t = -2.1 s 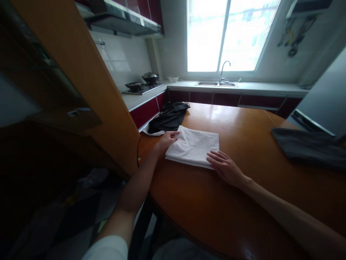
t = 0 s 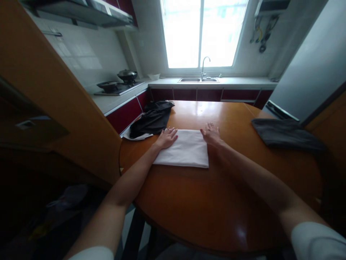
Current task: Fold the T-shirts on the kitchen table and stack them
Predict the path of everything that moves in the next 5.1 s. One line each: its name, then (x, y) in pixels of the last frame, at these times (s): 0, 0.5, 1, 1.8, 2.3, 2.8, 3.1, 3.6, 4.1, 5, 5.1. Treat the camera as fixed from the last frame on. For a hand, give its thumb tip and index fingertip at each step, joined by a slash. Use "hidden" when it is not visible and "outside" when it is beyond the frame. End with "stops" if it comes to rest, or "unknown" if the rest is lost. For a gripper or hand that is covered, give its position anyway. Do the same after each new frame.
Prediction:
folded white T-shirt: (185, 148) (185, 148) (183, 147) (183, 146) (188, 138) (225, 123) (280, 116) (304, 117) (281, 128) (279, 132) (278, 131)
left hand: (177, 136)/(178, 130) (177, 136)/(177, 130) (165, 136)/(162, 138) (170, 132)/(168, 124) (178, 122)/(179, 111) (213, 103)/(212, 89) (255, 101)/(251, 89) (272, 108)/(267, 99) (260, 117)/(252, 112) (280, 133)/(279, 123) (284, 140)/(282, 130)
right hand: (199, 130)/(204, 125) (202, 150)/(200, 143) (209, 144)/(206, 141) (207, 145)/(204, 145) (209, 136)/(209, 135) (251, 123)/(244, 123) (317, 110)/(310, 111) (340, 97)/(339, 98) (299, 110)/(301, 109) (274, 116)/(278, 116) (275, 116)/(279, 115)

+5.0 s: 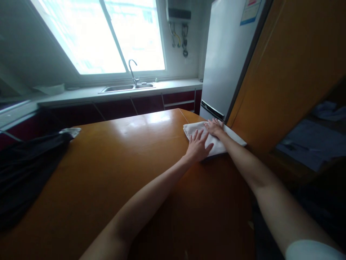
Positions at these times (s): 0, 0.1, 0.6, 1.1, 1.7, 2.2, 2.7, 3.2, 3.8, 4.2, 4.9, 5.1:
black Nike T-shirt: (26, 173) (26, 173) (26, 173) (26, 173) (26, 173) (26, 173) (26, 173) (25, 179) (121, 178) (121, 174) (138, 170) (137, 169)
left hand: (211, 145)/(207, 133) (216, 153)/(212, 141) (202, 154)/(199, 142) (121, 186)/(120, 173) (111, 200)/(111, 185) (111, 200)/(112, 185) (112, 196)/(112, 184) (8, 210)/(16, 205) (109, 193)/(117, 186) (70, 195)/(74, 190) (87, 199)/(92, 184) (85, 202)/(88, 195)
right hand: (205, 123)/(209, 120) (206, 122)/(209, 119) (207, 121)/(208, 116) (145, 169)/(146, 160) (133, 185)/(137, 173) (135, 185)/(138, 173) (131, 187)/(135, 174) (134, 185)/(137, 174) (147, 167)/(147, 161) (115, 215)/(120, 207) (133, 194)/(145, 186) (127, 205)/(140, 190)

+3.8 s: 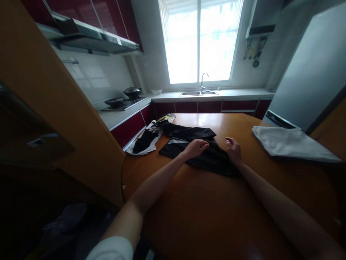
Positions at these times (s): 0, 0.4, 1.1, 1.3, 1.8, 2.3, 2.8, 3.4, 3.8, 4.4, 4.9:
black Nike T-shirt: (197, 147) (195, 146) (206, 147) (205, 147) (199, 148) (201, 144) (201, 143) (203, 142) (204, 131) (205, 137) (206, 144)
left hand: (207, 145)/(208, 145) (181, 142)/(180, 141) (189, 147)/(189, 141) (188, 148)/(187, 146) (192, 144)/(195, 143) (184, 147)/(184, 146) (178, 142)/(180, 137) (183, 142)/(185, 138) (188, 134)/(189, 133) (169, 152)/(171, 152) (175, 153)/(176, 148)
right hand: (227, 140)/(224, 138) (207, 159)/(207, 158) (216, 153)/(220, 153) (211, 158)/(216, 155) (227, 146)/(228, 147) (232, 145)/(236, 141) (214, 155)/(215, 154) (222, 157)/(220, 154) (231, 135)/(229, 134) (231, 163)/(230, 163) (247, 150)/(247, 149)

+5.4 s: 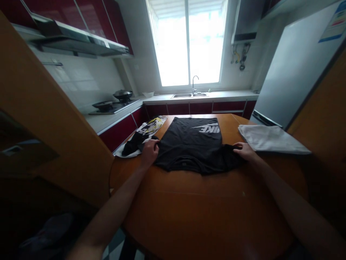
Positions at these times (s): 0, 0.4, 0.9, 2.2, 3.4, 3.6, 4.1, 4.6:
left hand: (157, 146)/(160, 142) (178, 161)/(182, 156) (180, 164)/(183, 155) (185, 157)/(186, 151) (186, 158)/(188, 150) (192, 166)/(194, 156) (192, 164)/(195, 155) (190, 168)/(192, 158)
right hand: (233, 150)/(232, 146) (239, 147)/(234, 139) (206, 165)/(202, 155) (213, 157)/(212, 150) (207, 157)/(208, 149) (202, 163)/(202, 154) (209, 157)/(209, 148) (207, 161)/(209, 153)

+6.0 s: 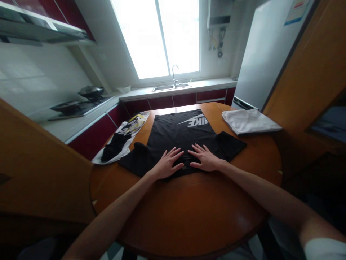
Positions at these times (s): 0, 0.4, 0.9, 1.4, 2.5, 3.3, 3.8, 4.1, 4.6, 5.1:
left hand: (184, 165)/(185, 153) (171, 154)/(172, 145) unknown

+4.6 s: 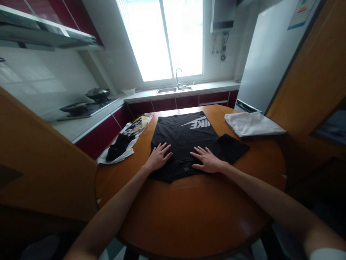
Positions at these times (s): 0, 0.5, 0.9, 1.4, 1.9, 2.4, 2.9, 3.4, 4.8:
left hand: (172, 153)/(170, 145) (170, 152)/(168, 145) (180, 159)/(182, 149) (185, 176)/(190, 171) (184, 170)/(186, 170) (183, 167)/(185, 168) (192, 182)/(200, 174) (192, 183)/(199, 179) (192, 181)/(198, 179)
right hand: (192, 167)/(190, 153) (192, 167)/(191, 153) (196, 154)/(193, 146) (197, 169)/(190, 153) (197, 164)/(191, 152) (197, 165)/(191, 152) (226, 139)/(227, 137) unknown

